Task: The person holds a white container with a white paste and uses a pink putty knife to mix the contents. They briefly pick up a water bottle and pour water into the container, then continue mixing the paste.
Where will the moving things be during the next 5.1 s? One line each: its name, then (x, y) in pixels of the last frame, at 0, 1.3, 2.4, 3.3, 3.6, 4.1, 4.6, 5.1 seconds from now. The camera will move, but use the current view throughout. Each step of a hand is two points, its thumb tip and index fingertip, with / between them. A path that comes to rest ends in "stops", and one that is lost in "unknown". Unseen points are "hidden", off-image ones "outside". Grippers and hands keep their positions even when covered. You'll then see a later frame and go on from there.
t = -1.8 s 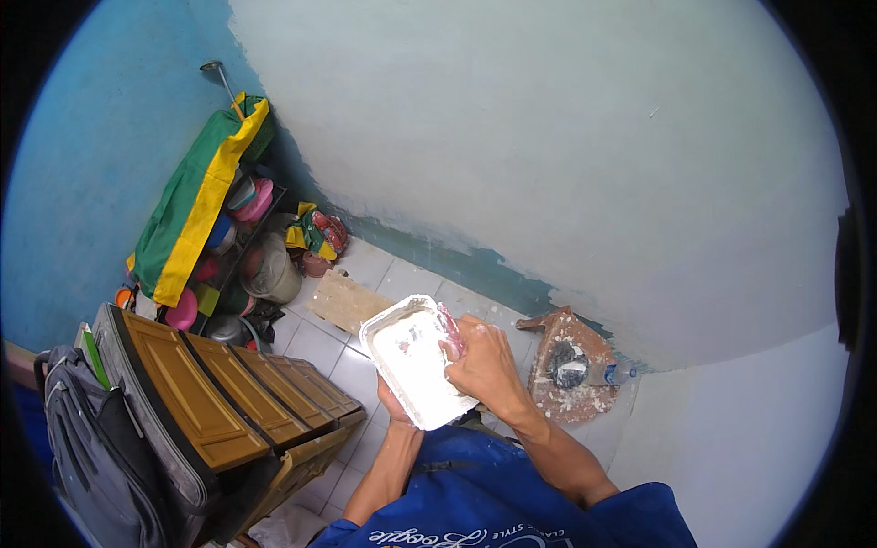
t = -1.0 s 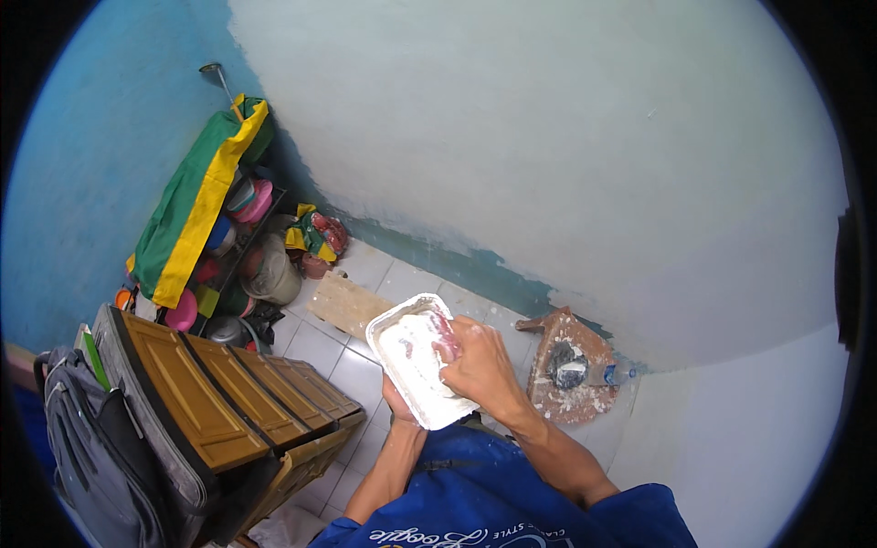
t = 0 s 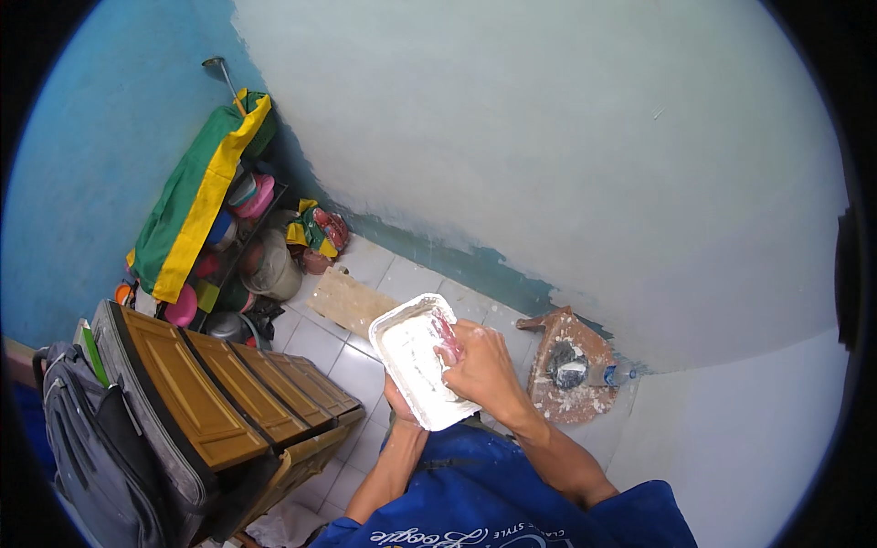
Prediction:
pink putty knife: (445, 337) (441, 337) (435, 336) (433, 332) (410, 338) (435, 340) stops
right hand: (440, 355)/(445, 344) (435, 354)/(443, 347) (432, 356)/(437, 347) (438, 349)/(435, 327) (425, 355)/(414, 334) (433, 354)/(433, 339) (435, 350)/(444, 342) (433, 358)/(442, 347)

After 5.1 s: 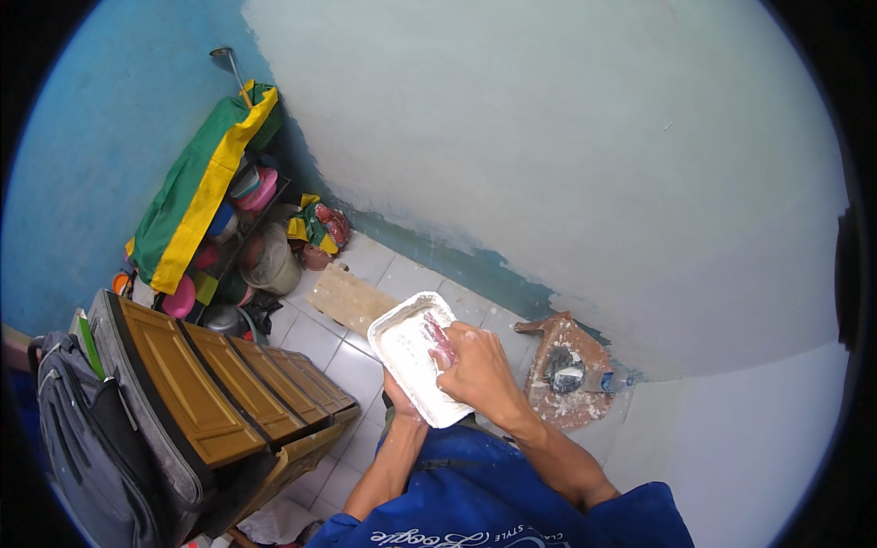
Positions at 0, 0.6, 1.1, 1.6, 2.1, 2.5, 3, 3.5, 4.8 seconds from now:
pink putty knife: (437, 338) (434, 336) (453, 326) (447, 330) (442, 336) (433, 338) (450, 334) (437, 339) (428, 342)
right hand: (439, 361)/(448, 349) (435, 351)/(442, 343) (450, 340)/(457, 333) (451, 341)/(447, 318) (447, 354)/(450, 344) (437, 352)/(442, 344) (448, 346)/(453, 339) (443, 347)/(447, 338) (431, 362)/(432, 349)

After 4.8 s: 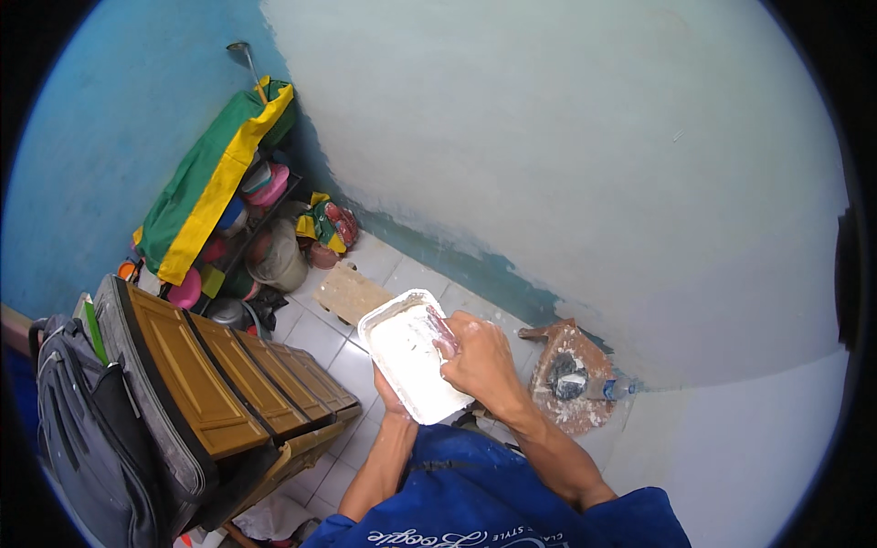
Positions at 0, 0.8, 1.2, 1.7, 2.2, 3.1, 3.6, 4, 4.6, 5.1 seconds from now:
right hand: (443, 353)/(444, 341) (437, 343)/(435, 327) (441, 340)/(445, 330) (436, 359)/(433, 337) (439, 341)/(447, 331) (448, 337)/(451, 328) (447, 345)/(441, 322) (446, 348)/(453, 334) (442, 344)/(450, 334) (440, 349)/(446, 336)

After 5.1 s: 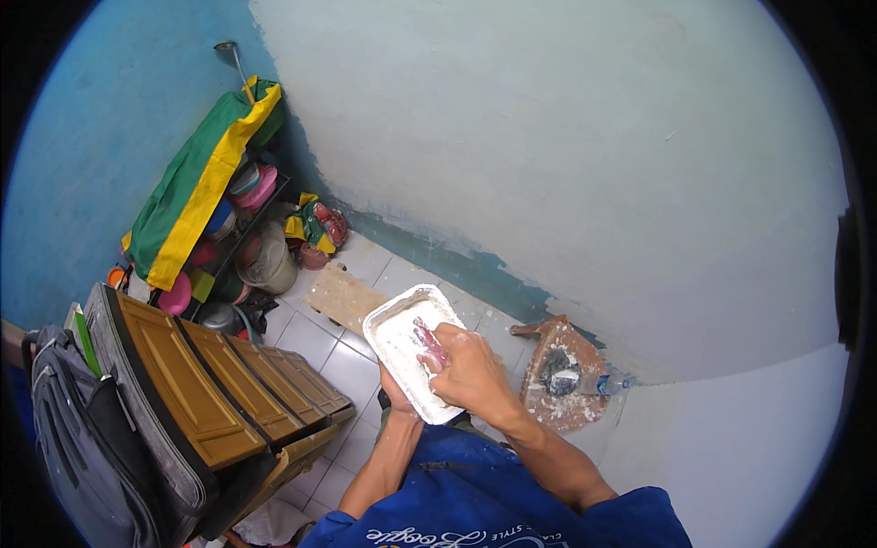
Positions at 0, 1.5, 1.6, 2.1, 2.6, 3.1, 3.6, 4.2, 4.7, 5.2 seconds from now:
pink putty knife: (429, 342) (436, 330) (434, 332) (443, 329) (436, 343) (424, 347) (429, 344) (457, 334) (438, 338) (453, 334)
right hand: (435, 358)/(441, 345) (431, 349)/(436, 338) (433, 351)/(439, 340) (435, 349)/(444, 338) (438, 361)/(442, 350) (433, 357)/(438, 347) (435, 357)/(440, 346) (456, 348)/(456, 332) (442, 358)/(444, 343) (449, 353)/(453, 343)

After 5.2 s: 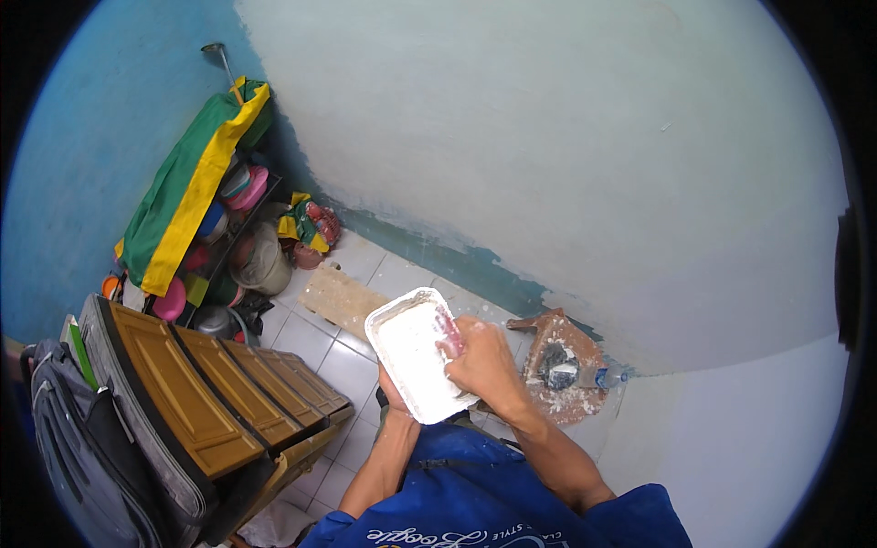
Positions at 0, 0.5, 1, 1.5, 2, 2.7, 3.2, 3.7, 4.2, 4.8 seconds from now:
pink putty knife: (448, 334) (440, 334) (426, 345) (426, 338) (445, 337) (441, 336) (433, 342) (435, 341) (446, 333) (442, 335)

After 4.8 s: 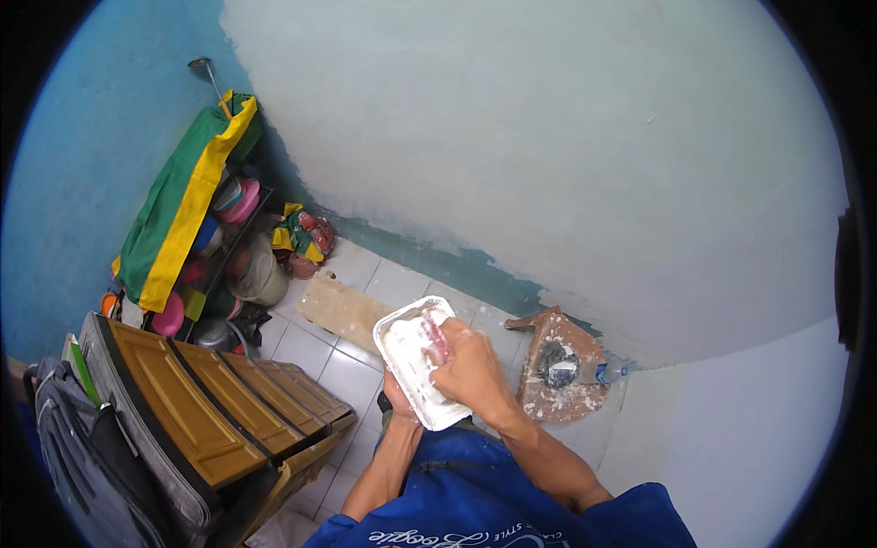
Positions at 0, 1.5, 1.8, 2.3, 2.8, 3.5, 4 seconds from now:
pink putty knife: (434, 338) (436, 348) (437, 343) (429, 348) (420, 351) (436, 339) (442, 340)

